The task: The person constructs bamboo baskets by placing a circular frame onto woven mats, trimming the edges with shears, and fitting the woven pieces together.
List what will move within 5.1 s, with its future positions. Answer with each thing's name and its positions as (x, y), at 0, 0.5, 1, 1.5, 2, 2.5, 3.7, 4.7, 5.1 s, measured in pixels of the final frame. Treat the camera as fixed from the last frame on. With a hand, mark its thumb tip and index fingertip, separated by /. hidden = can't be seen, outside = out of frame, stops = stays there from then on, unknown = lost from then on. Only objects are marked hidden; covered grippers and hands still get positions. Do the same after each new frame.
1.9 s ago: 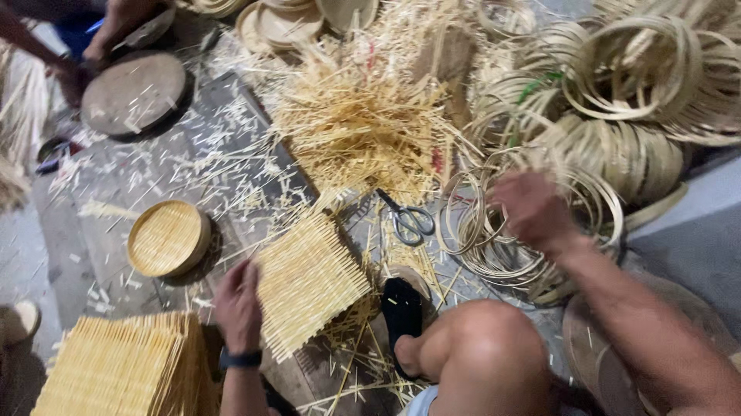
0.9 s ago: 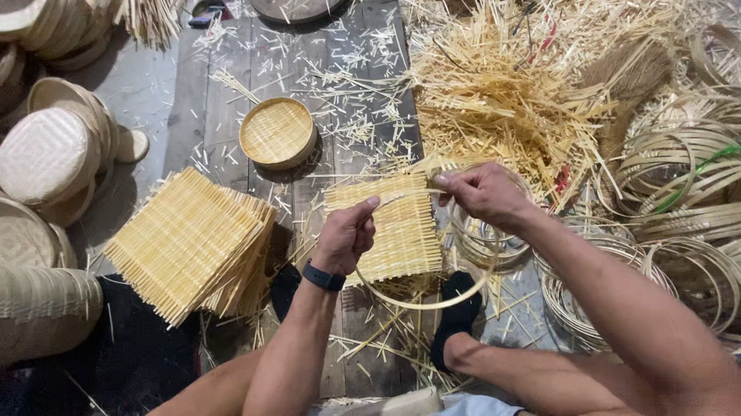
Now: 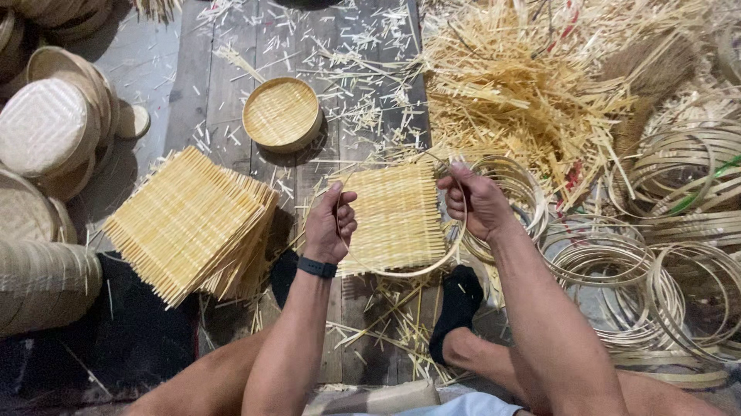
thin bamboo hoop: (401, 215) (377, 206) (378, 222) (379, 219) (380, 223) (377, 228) (376, 222) (362, 229) (383, 231)
woven bamboo mat: (387, 220) (387, 220) (387, 220) (387, 220) (387, 220) (387, 220) (376, 223) (359, 228) (380, 231)
round wooden mold with handle: hidden hidden hidden hidden hidden hidden hidden (362, 225) (384, 229)
bundle of bamboo hoops: (500, 210) (500, 210) (500, 210) (500, 210) (500, 210) (500, 210) (500, 210) (607, 159) (657, 303)
left hand: (335, 184)/(349, 198) (315, 189)/(325, 194) (337, 228)/(334, 222) (337, 220)/(332, 217) (338, 224)/(333, 221) (339, 228)/(333, 224) (370, 181)/(368, 195) (363, 266)/(357, 244) (392, 247)/(365, 208)
right hand: (457, 165)/(450, 184) (437, 188)/(433, 191) (420, 218)/(425, 213) (421, 216)/(427, 212) (423, 218)/(429, 214) (412, 223)/(422, 212) (395, 182)/(398, 197) (589, 227)/(594, 224) (522, 272)/(535, 254)

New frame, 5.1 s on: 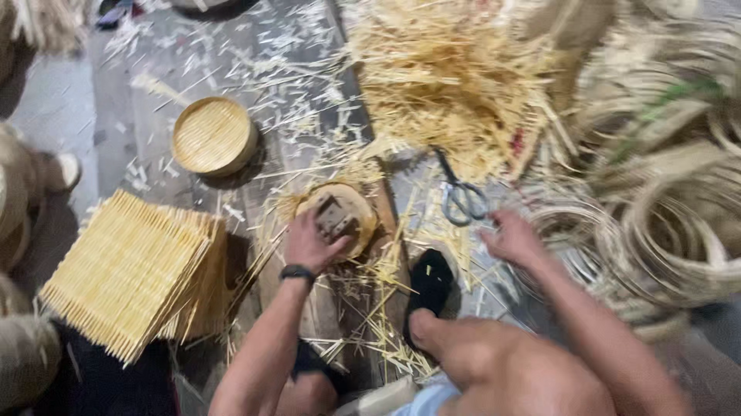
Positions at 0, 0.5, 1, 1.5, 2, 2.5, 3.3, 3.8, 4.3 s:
woven bamboo mat: (333, 223) (333, 216) (341, 218) (350, 226) (348, 226) (347, 224) (345, 226) (349, 226) (340, 231)
gray-handled shears: (455, 190) (449, 195) (404, 202) (414, 212) (398, 203) (402, 201) (398, 202) (402, 202) (393, 205)
left hand: (347, 238)/(311, 205) (362, 225)/(329, 184) (368, 229)/(329, 190) (375, 214)/(329, 197) (375, 222)/(341, 195) (368, 239)/(356, 199) (364, 242)/(337, 194) (360, 249)/(354, 197) (363, 209)/(318, 199)
right hand: (484, 232)/(494, 211) (454, 225)/(467, 212) (389, 222)/(394, 229) (414, 223)/(435, 212) (404, 210)/(422, 199) (411, 207)/(425, 206) (410, 210)/(424, 204) (413, 209)/(426, 203) (418, 208)/(420, 202)

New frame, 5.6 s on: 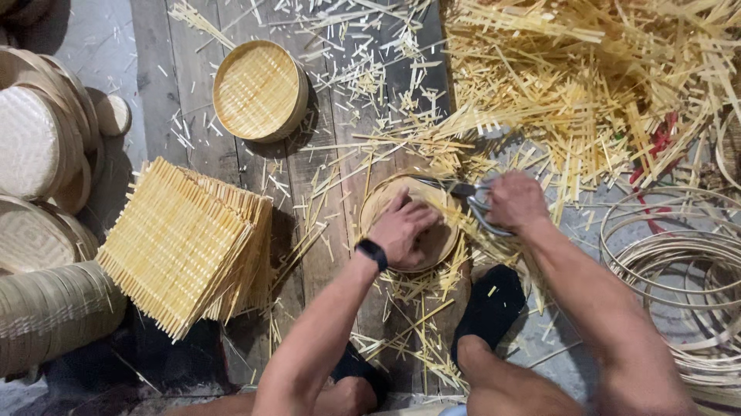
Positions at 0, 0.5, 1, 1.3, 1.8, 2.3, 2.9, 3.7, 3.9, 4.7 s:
thin bamboo hoop: (410, 223) (412, 218) (416, 224) (412, 225) (414, 229) (425, 232) (436, 231) (437, 226) (436, 217) (435, 220)
round wooden mold with handle: (410, 223) (412, 216) (417, 223) (413, 225) (419, 232) (419, 232) (435, 234) (436, 224) (436, 214) (448, 224)
gray-handled shears: (470, 194) (483, 196) (485, 188) (482, 194) (524, 181) (531, 180) stops
left hand: (427, 247)/(437, 201) (444, 224)/(395, 185) (439, 248)/(423, 189) (427, 261)/(431, 199) (372, 194)/(366, 192) (400, 207)/(385, 198) (418, 184)/(414, 185) (391, 238)/(387, 236) (408, 245)/(411, 247) (391, 213)/(400, 200)
right hand: (488, 200)/(504, 197) (493, 207)/(511, 201) (496, 203)/(519, 198) (508, 202)/(520, 203) (496, 231)/(521, 208) (494, 201)/(513, 183) (475, 208)/(478, 213) (480, 239)/(481, 240) (470, 243)/(474, 244) (452, 251)/(480, 207)

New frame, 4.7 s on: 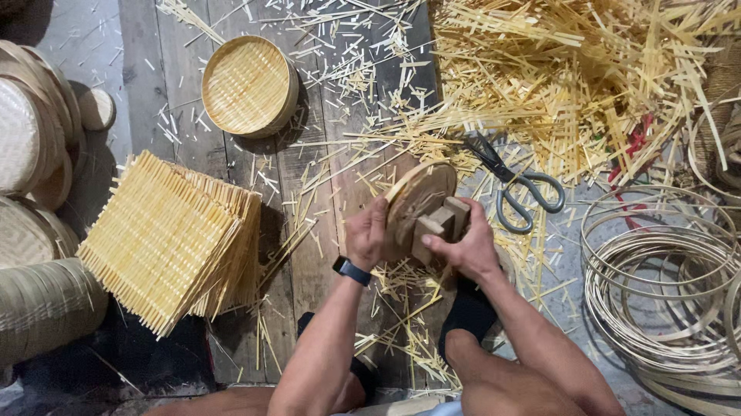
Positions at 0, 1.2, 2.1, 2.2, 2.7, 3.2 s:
thin bamboo hoop: (417, 208) (236, 80) stops
woven bamboo mat: (412, 203) (236, 80) stops
round wooden mold with handle: (428, 215) (493, 238) (441, 216) (423, 212) (404, 198) (404, 198)
woven bamboo mat: (155, 243) (155, 243) (155, 243) (155, 243) (160, 232) (105, 231)
left hand: (375, 204)/(383, 193) (271, 139)/(275, 123) (334, 163)/(319, 151) (364, 188)/(364, 185) (233, 242)/(184, 210) (134, 226)/(130, 216)
right hand: (432, 241)/(459, 200) (522, 248)/(514, 224) (469, 211)/(448, 198) (453, 197)/(433, 191) (453, 228)/(448, 234) (464, 227)/(456, 231)

